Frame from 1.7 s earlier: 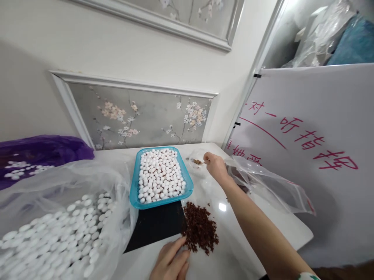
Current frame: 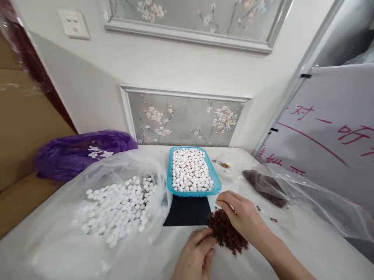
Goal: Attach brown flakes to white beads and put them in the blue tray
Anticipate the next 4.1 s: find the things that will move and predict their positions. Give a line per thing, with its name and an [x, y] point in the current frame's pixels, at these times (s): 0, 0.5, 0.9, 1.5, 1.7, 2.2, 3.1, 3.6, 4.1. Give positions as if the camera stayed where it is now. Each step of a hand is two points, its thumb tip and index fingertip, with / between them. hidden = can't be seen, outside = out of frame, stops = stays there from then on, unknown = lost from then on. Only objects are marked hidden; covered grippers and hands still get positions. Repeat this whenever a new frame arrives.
white bead: hidden hidden hidden [189, 233] [189, 234] [197, 239] [205, 249] stops
left hand: [211, 250]/[221, 241] [177, 244]/[188, 233] [129, 215]/[134, 210] [190, 227]/[188, 225] [192, 231]/[190, 230] [198, 237]/[196, 233] [207, 248]/[205, 243] [206, 250]/[203, 244] [208, 253]/[204, 246]
right hand: [220, 199]/[215, 204] [210, 203]/[203, 199] [257, 221]/[250, 214] [236, 241]/[231, 237] [239, 241]/[234, 238] [244, 235]/[239, 233] [216, 247]/[215, 247] [216, 253]/[213, 260] [219, 254]/[213, 263]

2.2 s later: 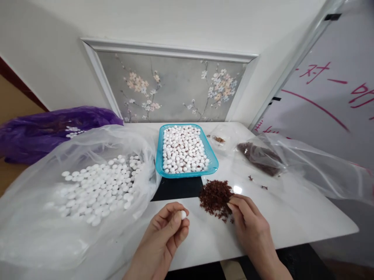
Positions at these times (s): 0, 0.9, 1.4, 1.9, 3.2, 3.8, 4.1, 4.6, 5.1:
white bead: [183, 215] [192, 222] [191, 223] [191, 223] [192, 224] [190, 222] [190, 221] [186, 221] [187, 225]
small brown flake: hidden [198, 220] [197, 226] [197, 227] [197, 227] [194, 225] [193, 223] [191, 223] [189, 223]
left hand: [184, 213]/[182, 209] [193, 222]/[192, 217] [192, 224]/[190, 218] [195, 226]/[191, 220] [197, 228]/[194, 225] [194, 225]/[191, 221] [193, 227]/[190, 219] [192, 224]/[188, 217] [194, 227]/[188, 223]
right hand: [232, 205]/[228, 203] [202, 220]/[202, 220] [202, 227]/[199, 233] [205, 227]/[199, 235] [200, 225]/[200, 235] [198, 223]/[197, 232] [197, 223]/[196, 231] [205, 222]/[197, 222] [210, 225]/[201, 228]

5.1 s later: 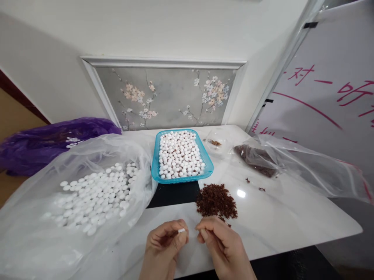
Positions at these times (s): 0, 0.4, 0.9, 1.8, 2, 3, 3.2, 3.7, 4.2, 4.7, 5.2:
white bead: [182, 231] [183, 224] [182, 231] [192, 233] [192, 232] [199, 244] [208, 251] [214, 259] [210, 248] [192, 226] hidden
small brown flake: [184, 229] [183, 229] hidden hidden hidden [199, 253] hidden hidden hidden hidden hidden
left hand: [188, 233]/[183, 230] [187, 232]/[183, 219] [189, 234]/[183, 231] [194, 236]/[197, 231] [197, 238]/[196, 232] [201, 252]/[196, 239] [212, 256]/[208, 249] [216, 263]/[215, 258] [213, 250]/[213, 248] [188, 218]/[193, 225] [177, 168]/[175, 157]
right hand: [204, 231]/[196, 234] [202, 233]/[195, 239] [201, 249]/[193, 259] [201, 233]/[195, 237] [201, 231]/[194, 237] [237, 231]/[230, 224] [229, 267]/[229, 271] [226, 258]/[228, 277] [218, 244]/[220, 256] [234, 223]/[227, 216] [225, 227]/[223, 216]

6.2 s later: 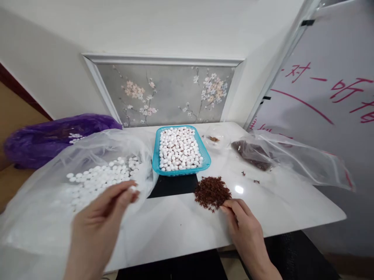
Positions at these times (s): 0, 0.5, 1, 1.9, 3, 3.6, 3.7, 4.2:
white bead: [134, 189] [192, 210] [187, 211] [187, 212] [187, 211] [183, 210] [184, 207] [187, 206]
small brown flake: hidden [214, 218] [196, 214] [191, 216] hidden hidden hidden hidden
left hand: [137, 191]/[135, 185] [193, 210]/[194, 205] [187, 208]/[190, 208] [186, 207]/[189, 215] [186, 206]/[191, 213] [186, 209]/[187, 206] [187, 209]/[187, 203] [191, 209]/[190, 204]
right hand: [225, 207]/[222, 206] [214, 211]/[215, 222] [199, 212]/[198, 216] [196, 216]/[192, 225] [192, 210]/[194, 213] [215, 222]/[210, 222] [223, 226]/[219, 223] [228, 214]/[221, 212]

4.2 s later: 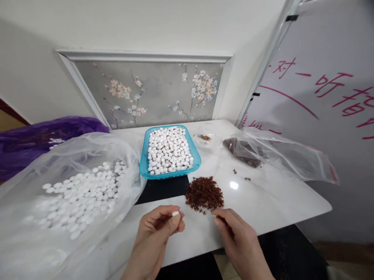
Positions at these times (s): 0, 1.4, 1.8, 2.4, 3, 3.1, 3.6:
white bead: hidden hidden [104, 206] [140, 214] [171, 227] [171, 227] [173, 229]
small brown flake: hidden hidden hidden [187, 235] [179, 232] stops
left hand: [180, 216]/[179, 211] [143, 167]/[152, 159] [103, 207]/[115, 201] [135, 215]/[141, 207] [169, 223]/[173, 219] [170, 223]/[174, 218] [172, 225]/[175, 226]

